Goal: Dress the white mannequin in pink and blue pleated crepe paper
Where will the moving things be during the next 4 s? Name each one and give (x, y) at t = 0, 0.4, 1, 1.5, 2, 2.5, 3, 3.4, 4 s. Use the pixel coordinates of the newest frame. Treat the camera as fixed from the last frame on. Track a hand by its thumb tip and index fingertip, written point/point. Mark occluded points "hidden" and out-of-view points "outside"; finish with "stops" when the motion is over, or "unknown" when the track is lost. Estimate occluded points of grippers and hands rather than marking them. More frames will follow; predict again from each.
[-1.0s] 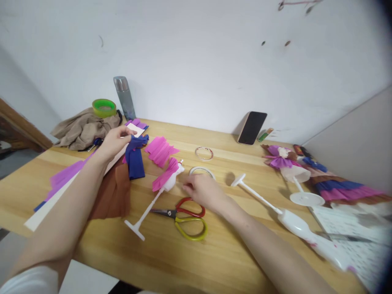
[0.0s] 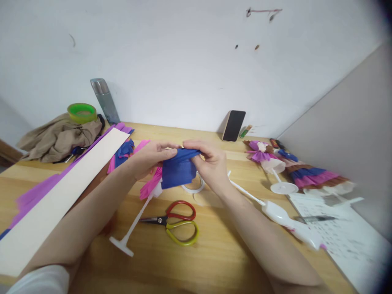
blue crepe paper strip: (179, 169) (175, 166) (178, 168) (179, 166) (185, 163) (183, 162) (170, 157) (165, 160) (162, 168)
left hand: (180, 150)/(180, 151) (177, 154)/(180, 155) (186, 164)/(182, 157) (182, 151)/(180, 158) (186, 165)/(183, 154) (188, 164)/(187, 160) (176, 147)/(173, 149) (174, 141)/(170, 149) (182, 150)/(182, 159)
right hand: (193, 153)/(182, 149) (194, 150)/(186, 138) (191, 148)/(189, 143) (188, 149)/(184, 146) (193, 149)/(189, 147) (194, 146)/(192, 146) (192, 145)/(193, 147) (185, 155)/(184, 140) (186, 155)/(182, 147)

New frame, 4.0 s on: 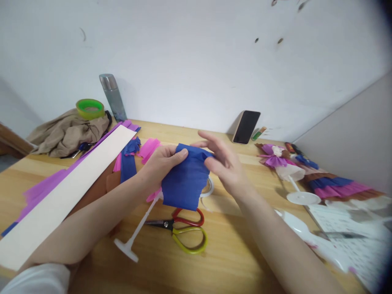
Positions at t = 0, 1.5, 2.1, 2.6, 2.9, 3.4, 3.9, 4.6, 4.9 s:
blue crepe paper strip: (185, 178) (205, 205) (188, 201) (196, 197) (195, 195) (195, 199) (195, 197) stops
left hand: (196, 152)/(194, 161) (206, 208)/(191, 217) (199, 173)/(197, 172) (199, 163)/(196, 163) (194, 156)/(187, 161) (192, 164)/(192, 164) (196, 158)/(187, 165) (193, 149)/(190, 158) (193, 152)/(192, 149)
right hand: (199, 157)/(194, 149) (198, 165)/(192, 163) (195, 162)/(191, 148) (195, 166)/(199, 169) (195, 161)/(199, 164) (195, 159)/(195, 153) (201, 151)/(204, 157) (203, 148)/(205, 152) (203, 149)/(206, 152)

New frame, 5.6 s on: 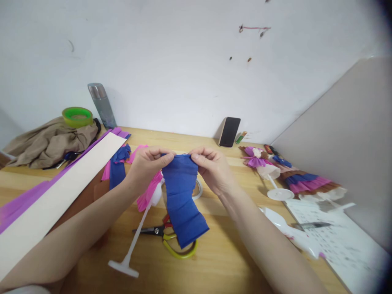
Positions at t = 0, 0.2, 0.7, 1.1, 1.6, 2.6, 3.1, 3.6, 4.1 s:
blue crepe paper strip: (182, 200) (182, 201) (182, 201) (182, 201) (182, 200) (179, 193) (175, 195) (174, 193) (180, 196)
left hand: (180, 157)/(175, 157) (178, 156)/(170, 159) (178, 159)/(170, 161) (182, 166)/(178, 162) (182, 164)/(175, 165) (182, 163)/(184, 161) (183, 161)/(183, 157) (179, 157)/(180, 155) (182, 160)/(186, 155)
right hand: (189, 155)/(191, 157) (188, 155)/(193, 158) (191, 153)/(194, 149) (192, 153)/(193, 148) (193, 153)/(196, 160) (193, 153)/(193, 143) (192, 154)/(190, 146) (192, 156)/(198, 156) (200, 152)/(200, 150)

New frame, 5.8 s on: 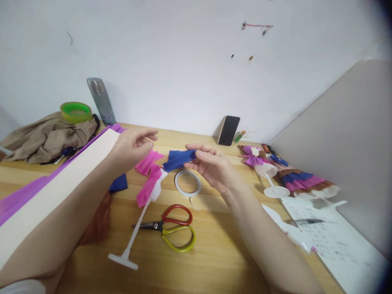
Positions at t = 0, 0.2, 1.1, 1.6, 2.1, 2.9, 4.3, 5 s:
blue crepe paper strip: (179, 159) (178, 158) (178, 161) (180, 159) (189, 155) (167, 166) (180, 160) (177, 159)
left hand: (156, 144)/(158, 136) (168, 165)/(175, 141) (170, 156)/(172, 158) (179, 167)/(179, 159) unknown
right hand: (194, 152)/(189, 147) (196, 155)/(190, 144) (188, 153)/(192, 154) (195, 146)/(198, 151) (214, 137)/(215, 137) (185, 168)/(169, 164) (196, 148)/(197, 140) (195, 151)/(189, 150)

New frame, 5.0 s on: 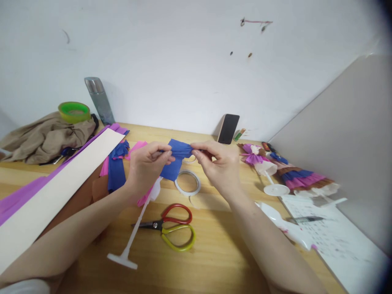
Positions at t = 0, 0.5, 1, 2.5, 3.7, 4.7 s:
blue crepe paper strip: (176, 158) (178, 159) (177, 164) (178, 166) (181, 165) (176, 166)
left hand: (171, 153)/(170, 151) (175, 154)/(174, 149) (176, 154)/(172, 152) (176, 159)/(171, 151) (179, 161)/(178, 150) (172, 155)/(174, 161)
right hand: (194, 150)/(188, 149) (194, 150)/(194, 151) (193, 149)/(198, 153) (193, 154)/(187, 151) (193, 155)/(183, 152) (192, 154)/(187, 159)

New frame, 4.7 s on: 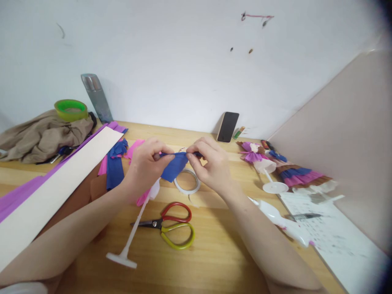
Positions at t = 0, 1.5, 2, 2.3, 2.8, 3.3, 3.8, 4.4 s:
left hand: (171, 154)/(173, 160) (176, 159)/(175, 161) (179, 157)/(174, 156) (177, 154)/(175, 152) (178, 156)/(179, 155) (177, 158)/(178, 151) (178, 156)/(173, 160) (180, 159)/(177, 161)
right hand: (191, 152)/(186, 158) (185, 157)/(185, 161) (186, 152)/(188, 152) (189, 152)/(190, 148) (194, 151)/(195, 153) (188, 155)/(183, 152) (202, 145)/(198, 135) (185, 160)/(187, 154)

